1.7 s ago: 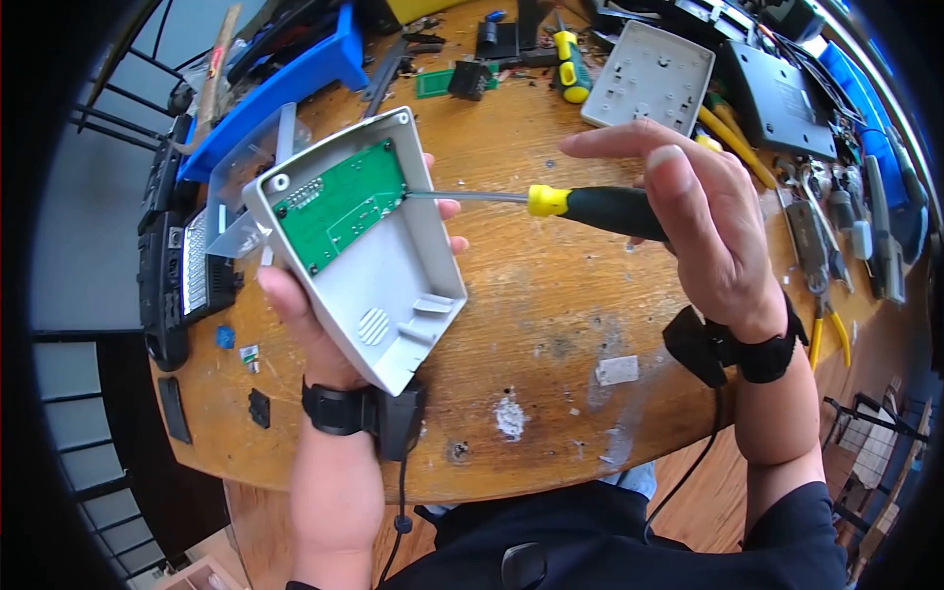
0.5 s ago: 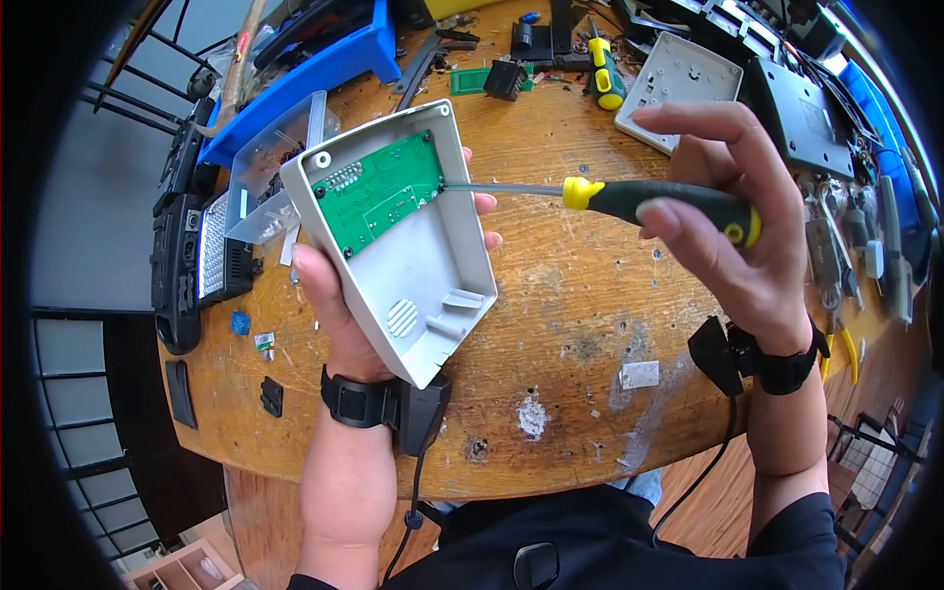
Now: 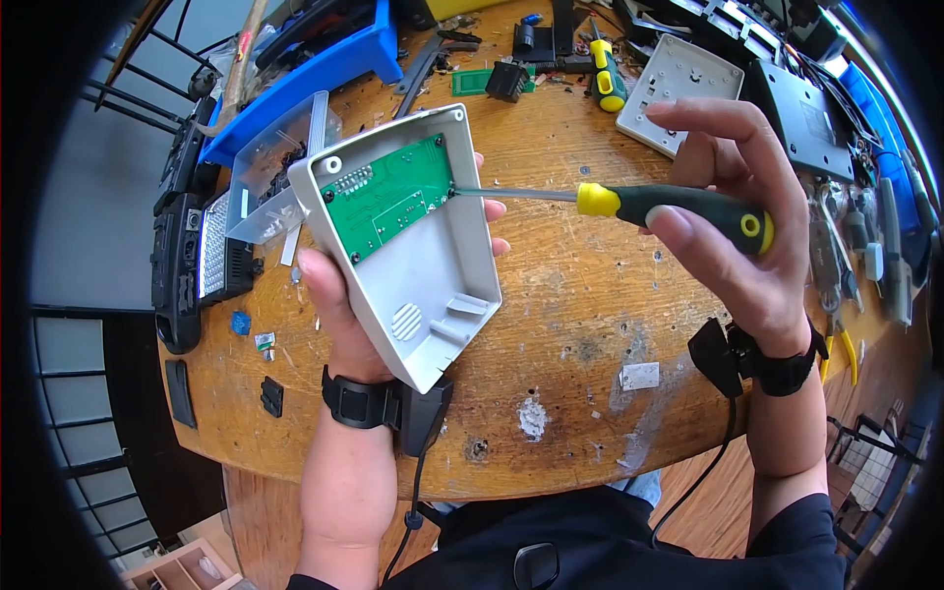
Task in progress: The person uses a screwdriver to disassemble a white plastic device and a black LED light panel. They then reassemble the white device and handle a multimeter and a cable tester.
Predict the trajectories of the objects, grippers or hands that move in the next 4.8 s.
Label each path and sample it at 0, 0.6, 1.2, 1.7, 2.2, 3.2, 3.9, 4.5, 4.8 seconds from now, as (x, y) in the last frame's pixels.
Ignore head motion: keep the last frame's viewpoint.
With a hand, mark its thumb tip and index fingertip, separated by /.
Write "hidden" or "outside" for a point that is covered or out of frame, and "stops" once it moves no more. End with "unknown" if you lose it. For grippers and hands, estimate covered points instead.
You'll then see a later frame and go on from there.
right hand: (676, 214)/(657, 114) (707, 157)/(649, 124) (679, 175)/(651, 118) (692, 171)/(655, 106) (706, 149)/(655, 128) (681, 148)/(646, 121) (706, 143)/(644, 130) (686, 151)/(652, 120) (682, 146)/(651, 129)

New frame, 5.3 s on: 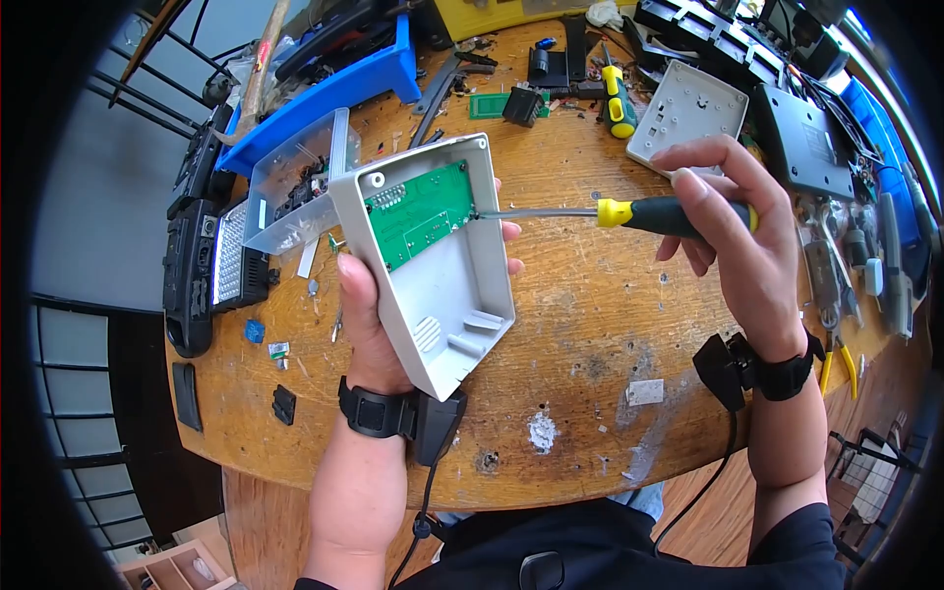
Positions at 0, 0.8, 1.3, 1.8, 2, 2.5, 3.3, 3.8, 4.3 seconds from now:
dark green and yellow screwdriver: (624, 214) (636, 187) (621, 197) (626, 197) (632, 200) (627, 196) (624, 205) (630, 200) (626, 197)
right hand: (681, 173)/(660, 171) (707, 168)/(683, 166) (662, 206)/(665, 186) (657, 228)/(656, 175) (740, 174)/(662, 181) (675, 206)/(670, 146) (658, 230)/(669, 164) (698, 183)/(671, 144) (680, 201)/(680, 143)

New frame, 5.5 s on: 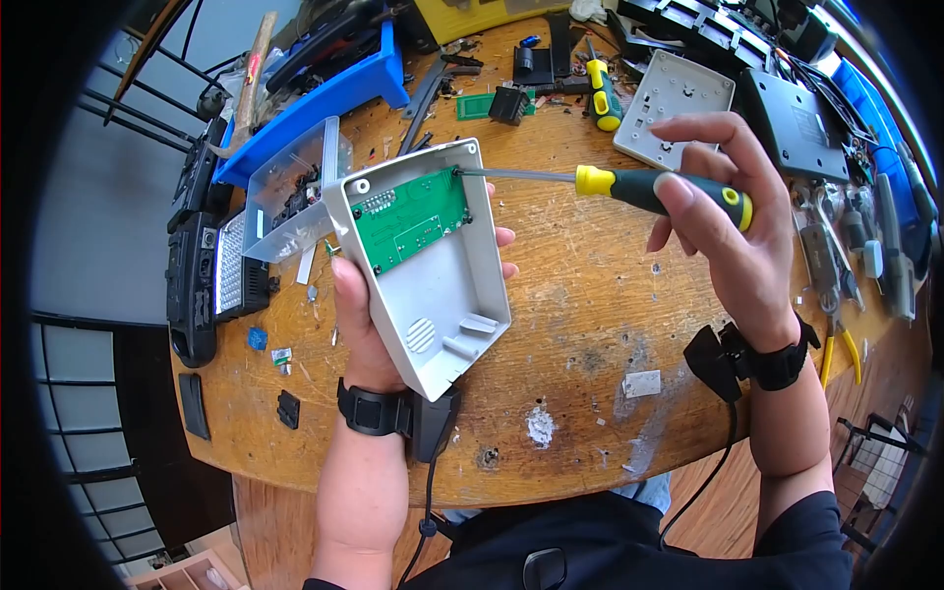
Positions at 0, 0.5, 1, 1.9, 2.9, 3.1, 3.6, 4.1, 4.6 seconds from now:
right hand: (677, 172)/(656, 130) (691, 165)/(652, 130) (693, 163)/(655, 133) (719, 169)/(669, 118) (768, 178)/(655, 144) (698, 164)/(654, 135) (712, 163)/(653, 133) (718, 170)/(652, 135) (716, 157)/(656, 136)

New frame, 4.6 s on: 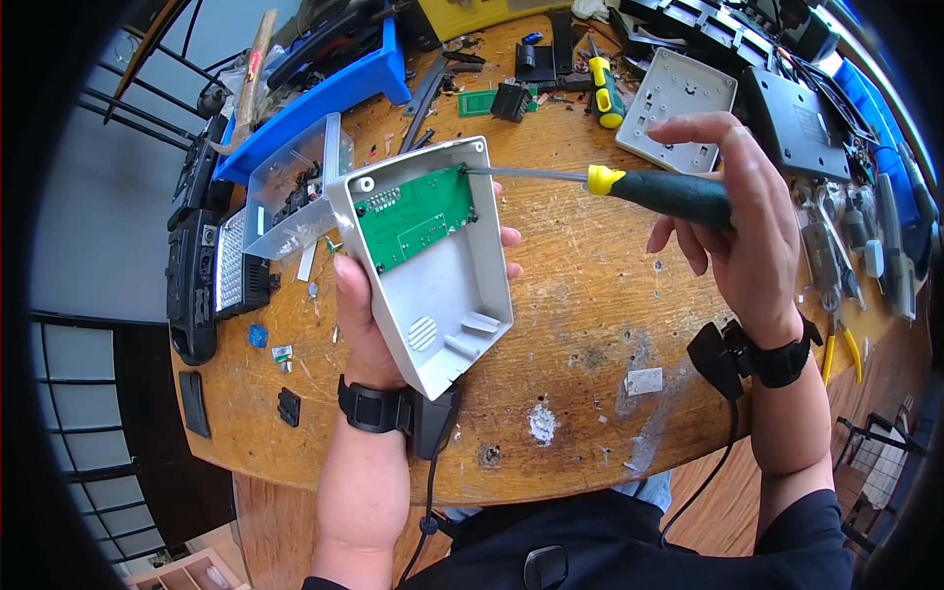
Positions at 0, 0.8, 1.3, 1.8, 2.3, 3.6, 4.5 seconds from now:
white plastic housing with green circuit board: (423, 265) (424, 266) (424, 267) (424, 268) hidden (433, 273) (447, 276)
dark green and yellow screwdriver: (617, 183) (618, 183) (621, 183) (621, 184) (618, 182) (605, 197) (595, 217)
right hand: (721, 154)/(659, 133) (704, 162)/(665, 122) (721, 166)/(671, 114) (722, 166)/(666, 117) (691, 182)/(654, 134) (718, 182)/(660, 144) (667, 286)/(655, 176)

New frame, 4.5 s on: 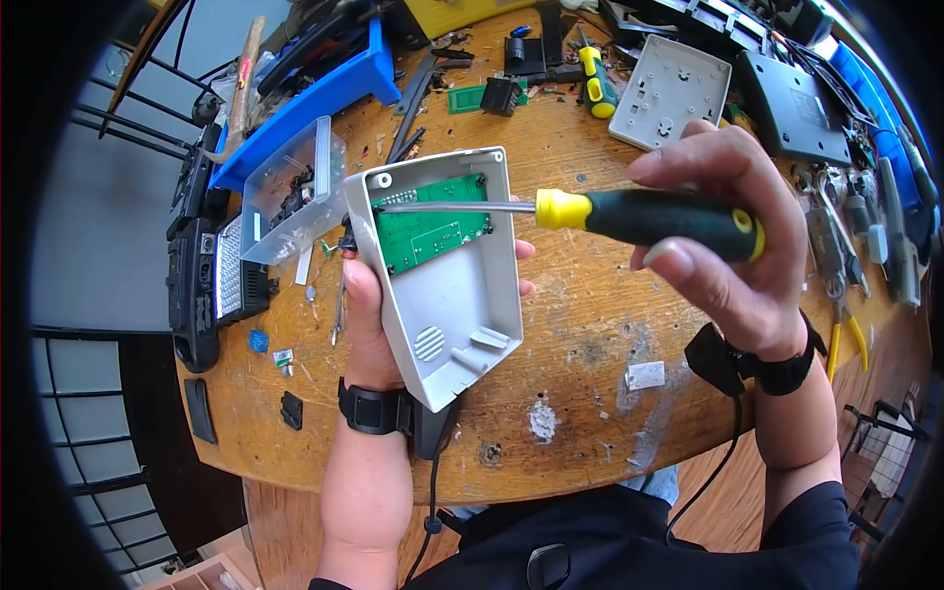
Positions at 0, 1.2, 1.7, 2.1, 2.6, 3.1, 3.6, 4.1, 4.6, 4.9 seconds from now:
white plastic housing with green circuit board: (437, 276) (449, 281) (449, 278) (461, 287) (470, 287) stops
dark green and yellow screwdriver: (581, 209) (589, 227) (593, 235) (626, 238) (629, 216) (619, 218) (643, 239) (657, 232) stops
left hand: (310, 267)/(474, 190) (286, 266)/(478, 194) (273, 276)/(482, 191) (297, 285)/(497, 212) (337, 270)/(507, 220) (316, 263)/(506, 213) (307, 252)/(508, 222) (298, 259)/(504, 208) (308, 242)/(514, 224) (324, 258)/(512, 235)
right hand: (658, 279)/(644, 163) (638, 284)/(655, 200) (640, 296)/(658, 219) (870, 393)/(703, 140) (778, 211)/(737, 124) (731, 240)/(758, 101) (705, 283)/(747, 147) (795, 302)/(736, 124) (687, 240)/(735, 114) (719, 274)/(736, 114)

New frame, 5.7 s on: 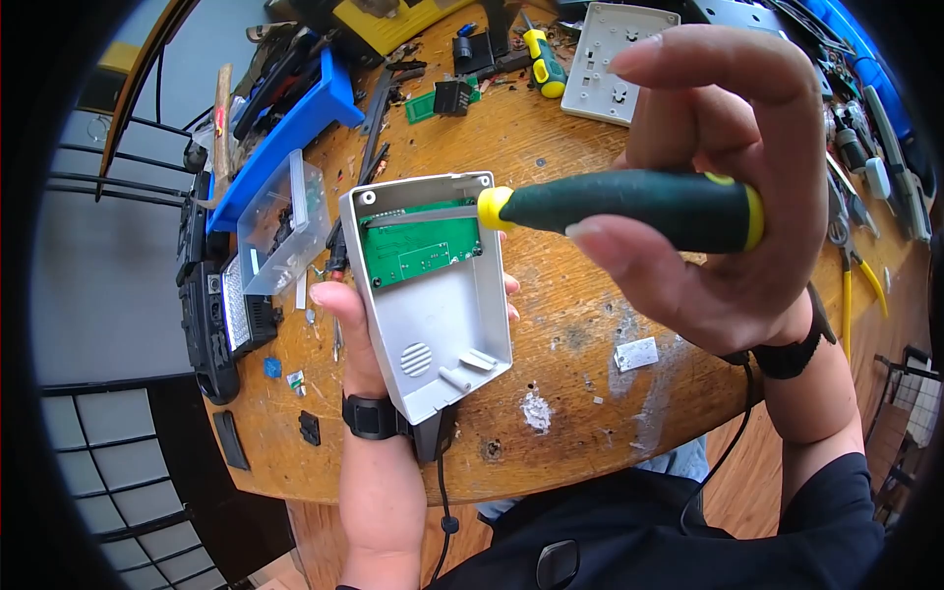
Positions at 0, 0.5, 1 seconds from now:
dark green and yellow screwdriver: (528, 206) (508, 203) (520, 210)
right hand: (584, 218)/(630, 21) (591, 215)/(627, 49) (699, 220)/(653, 50)

